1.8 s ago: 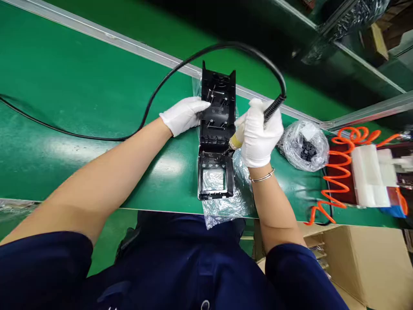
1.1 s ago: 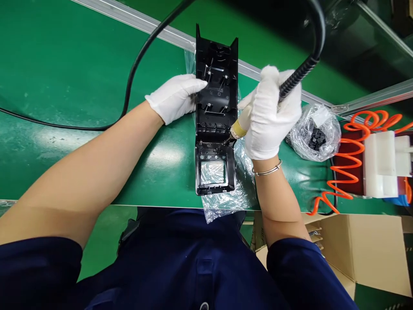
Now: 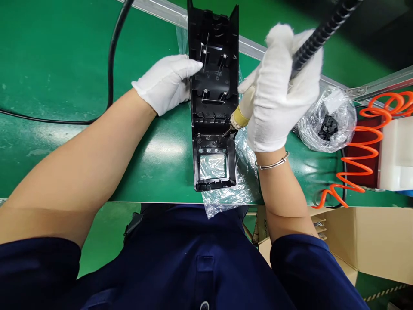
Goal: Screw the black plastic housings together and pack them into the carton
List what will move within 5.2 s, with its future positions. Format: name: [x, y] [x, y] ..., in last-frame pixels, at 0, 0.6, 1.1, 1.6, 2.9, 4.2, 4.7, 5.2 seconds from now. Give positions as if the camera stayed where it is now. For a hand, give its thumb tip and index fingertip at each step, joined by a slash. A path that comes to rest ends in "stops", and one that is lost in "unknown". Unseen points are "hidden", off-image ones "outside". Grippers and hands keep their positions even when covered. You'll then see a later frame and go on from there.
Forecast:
yellow corded electric hand tool: [268, 90] [267, 89] [268, 90] [269, 89] [268, 92] [320, 88] [303, 88] [288, 89]
left hand: [207, 71]/[196, 66] [207, 70]/[200, 64] [208, 70]/[205, 61] [209, 70]/[206, 66] [203, 70]/[205, 65] [209, 72]/[209, 66] [209, 71]/[216, 58] [208, 73]/[214, 58]
right hand: [282, 26]/[271, 59] [283, 27]/[273, 57] [283, 31]/[275, 58] [284, 30]/[273, 60] [273, 37]/[271, 63] unknown

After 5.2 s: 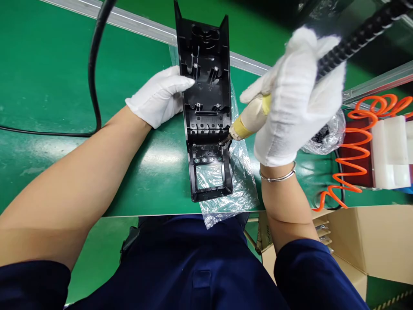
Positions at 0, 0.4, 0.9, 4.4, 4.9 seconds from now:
yellow corded electric hand tool: [271, 102] [261, 101] [251, 110] hidden hidden
black plastic housing: [207, 112] [207, 112] [207, 113] [201, 117] [211, 120]
left hand: [200, 86]/[205, 73] [200, 87]/[206, 75] [200, 87]/[208, 74] [198, 85]/[207, 75] [194, 81]/[200, 83]
right hand: [302, 36]/[278, 69] [275, 44]/[255, 48] [259, 56]/[238, 74] unknown

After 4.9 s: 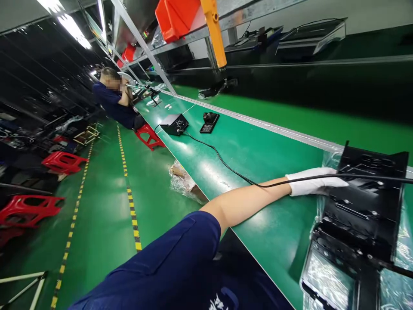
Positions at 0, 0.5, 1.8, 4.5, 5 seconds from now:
black plastic housing: [358, 224] [361, 228] [364, 224] [356, 221] [351, 218]
left hand: [349, 185]/[355, 188] [368, 198]/[372, 190] [371, 201]/[378, 195] [351, 198]/[369, 195] [346, 193]/[369, 191]

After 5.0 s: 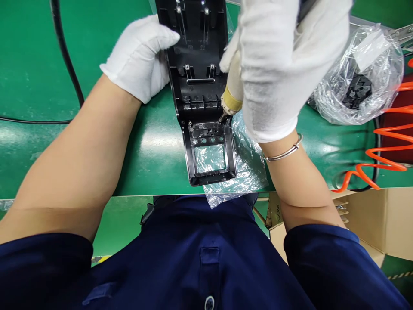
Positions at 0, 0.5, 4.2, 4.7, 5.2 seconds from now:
left hand: [180, 48]/[192, 22] [181, 52]/[193, 19] [188, 45]/[193, 22] [183, 44]/[195, 25] [186, 40]/[194, 15]
right hand: outside/[202, 37] outside unknown

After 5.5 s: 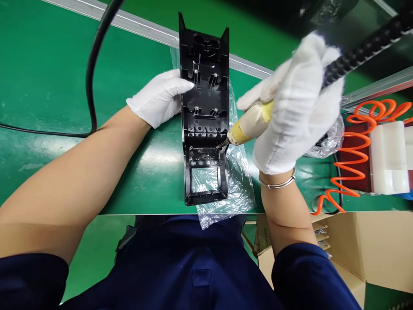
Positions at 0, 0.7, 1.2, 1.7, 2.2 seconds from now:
yellow corded electric hand tool: [270, 112] [244, 109] [240, 114] [242, 119] [241, 119]
left hand: [200, 89]/[204, 77] [197, 84]/[203, 81] [196, 87]/[197, 80] stops

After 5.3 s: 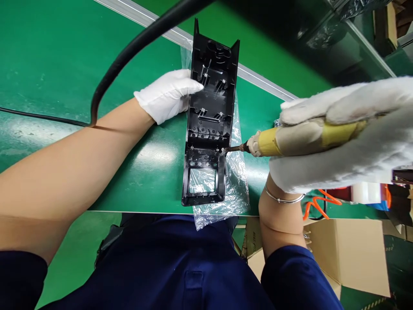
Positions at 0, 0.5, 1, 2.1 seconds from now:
left hand: [207, 91]/[212, 82] [207, 84]/[221, 78] [205, 84]/[212, 80] [206, 88]/[214, 83]

